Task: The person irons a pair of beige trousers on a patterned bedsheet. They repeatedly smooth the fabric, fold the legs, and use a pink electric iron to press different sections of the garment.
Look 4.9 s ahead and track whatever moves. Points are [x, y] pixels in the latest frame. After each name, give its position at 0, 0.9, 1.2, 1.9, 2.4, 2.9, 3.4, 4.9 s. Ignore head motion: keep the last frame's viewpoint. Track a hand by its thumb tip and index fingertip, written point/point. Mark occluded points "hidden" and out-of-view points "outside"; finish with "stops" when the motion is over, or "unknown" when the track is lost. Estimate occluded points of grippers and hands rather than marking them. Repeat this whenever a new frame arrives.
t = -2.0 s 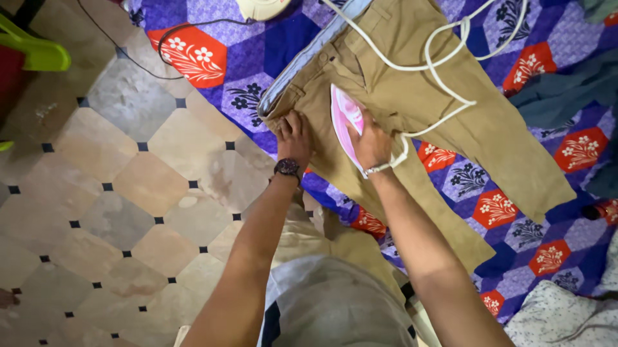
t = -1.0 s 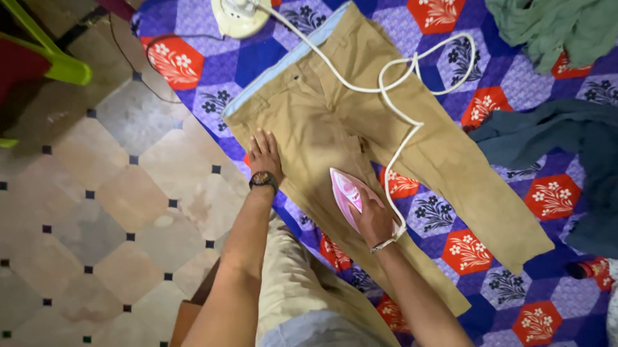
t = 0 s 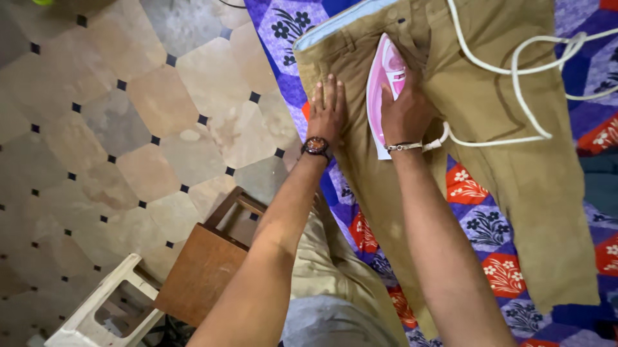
pink and white electric iron: [387, 94] [399, 211] [390, 170] [385, 160] [376, 186] [368, 162] [424, 237] [411, 182]
beige trousers: [449, 120] [454, 147] [455, 151] [455, 150] [448, 157] [449, 138] stops
left hand: [342, 140]/[340, 83] [341, 99]/[332, 99] [338, 102]/[331, 103] [348, 61]/[338, 53] [337, 64]/[327, 49] [340, 117]/[338, 89] [387, 154]/[371, 123] [373, 151]/[364, 126]
right hand: [382, 88]/[408, 66] [395, 211]/[414, 195] [387, 168]/[408, 153] [382, 160]/[401, 142] [370, 188]/[388, 170] [363, 165]/[380, 149] [420, 232]/[443, 224] [406, 177]/[427, 162]

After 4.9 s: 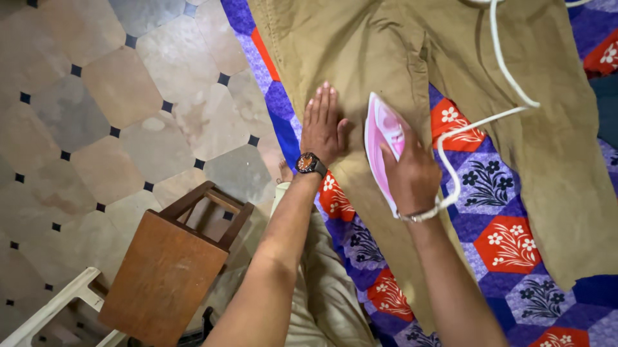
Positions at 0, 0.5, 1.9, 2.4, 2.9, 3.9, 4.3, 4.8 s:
pink and white electric iron: [387, 150] [384, 114] [352, 64] [356, 12] [352, 24] [314, 39] [353, 131] [380, 113]
beige trousers: [425, 77] [425, 77] [425, 77] [425, 77] outside [397, 40] [404, 108] [404, 108]
right hand: [381, 144]/[405, 124] [380, 106]/[412, 88] [348, 57]/[373, 49] [350, 2]/outside [348, 26]/outside [306, 36]/[329, 14] [349, 127]/[371, 105] [378, 106]/[405, 89]

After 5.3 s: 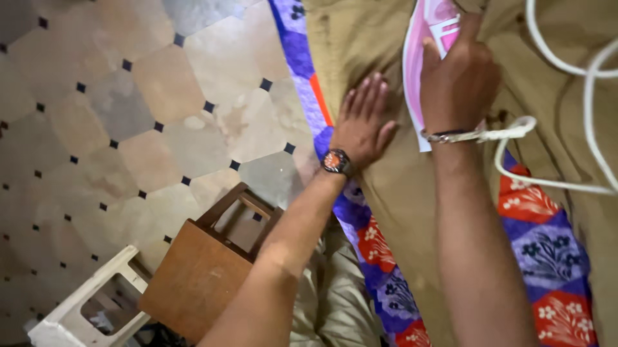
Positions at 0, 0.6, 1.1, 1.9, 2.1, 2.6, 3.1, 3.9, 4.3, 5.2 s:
pink and white electric iron: [433, 60] [443, 90] [442, 221] [443, 158] [436, 114] [432, 100] [434, 191] [424, 153] [418, 84] [389, 218]
beige trousers: [507, 106] [507, 106] [507, 106] [507, 106] [507, 106] [507, 106] [507, 106] [507, 106] [507, 106] [486, 147]
left hand: [390, 123]/[379, 83] [396, 125]/[388, 88] [390, 128]/[383, 92] [383, 129]/[377, 96] [381, 130]/[375, 97] [383, 131]/[378, 97] [384, 126]/[378, 91] [377, 132]/[371, 96] [376, 141]/[365, 104] [343, 7]/outside
right hand: [425, 45]/[465, 23] [438, 81]/[472, 59] [439, 217]/[471, 203] [440, 146]/[477, 132] [434, 98]/[470, 87] [430, 83]/[465, 70] [428, 188]/[460, 168] [417, 144]/[449, 119] [411, 67]/[452, 43] [381, 216]/[406, 199]

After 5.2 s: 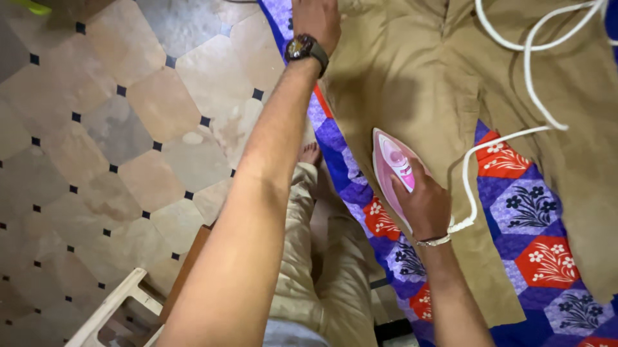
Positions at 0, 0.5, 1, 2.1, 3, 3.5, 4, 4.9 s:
pink and white electric iron: [399, 177] [388, 123] [371, 96] [441, 136] [456, 142] [464, 146] [552, 161] [577, 161]
beige trousers: [468, 101] [462, 95] [455, 88] [396, 104] stops
right hand: [391, 177]/[411, 159] [371, 126]/[392, 105] [349, 99]/[371, 74] [432, 136]/[458, 118] unknown

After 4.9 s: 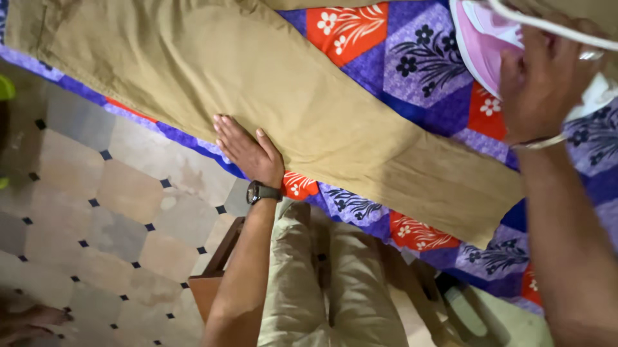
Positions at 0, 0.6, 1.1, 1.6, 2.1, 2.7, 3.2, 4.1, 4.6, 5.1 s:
beige trousers: [275, 92] [242, 51] [234, 47] [252, 51] [265, 65] [265, 63] [304, 56] [260, 64] stops
left hand: [258, 130]/[224, 116] [363, 67]/[374, 45] [361, 58]/[372, 44] [395, 89]/[394, 74] [422, 99]/[413, 90] [485, 144]/[487, 137] [537, 165]/[557, 153] [248, 60]/[213, 10] [117, 12]/outside [206, 27]/outside
right hand: [504, 70]/[522, 32] [452, 127]/[471, 122] [474, 129]/[484, 129] [502, 156]/[517, 148] [509, 164]/[508, 164] [460, 203]/[475, 186] [503, 207]/[526, 203] [380, 120]/[424, 90] [354, 80]/[396, 36] [305, 82]/[323, 44]

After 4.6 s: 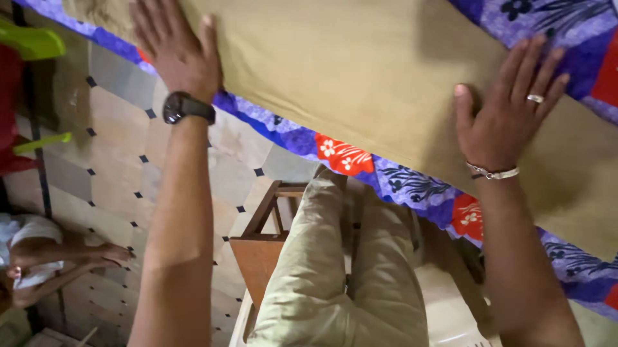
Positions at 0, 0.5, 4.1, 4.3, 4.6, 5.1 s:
pink and white electric iron: outside outside [409, 143] [380, 135] [361, 129] [353, 134]
left hand: [216, 18]/outside [301, 32]/outside unknown
right hand: [458, 91]/[521, 42] [396, 90]/[425, 49] [402, 139]/[414, 117] [374, 130]/[383, 106] [353, 125]/[364, 100] [343, 133]/[354, 105]

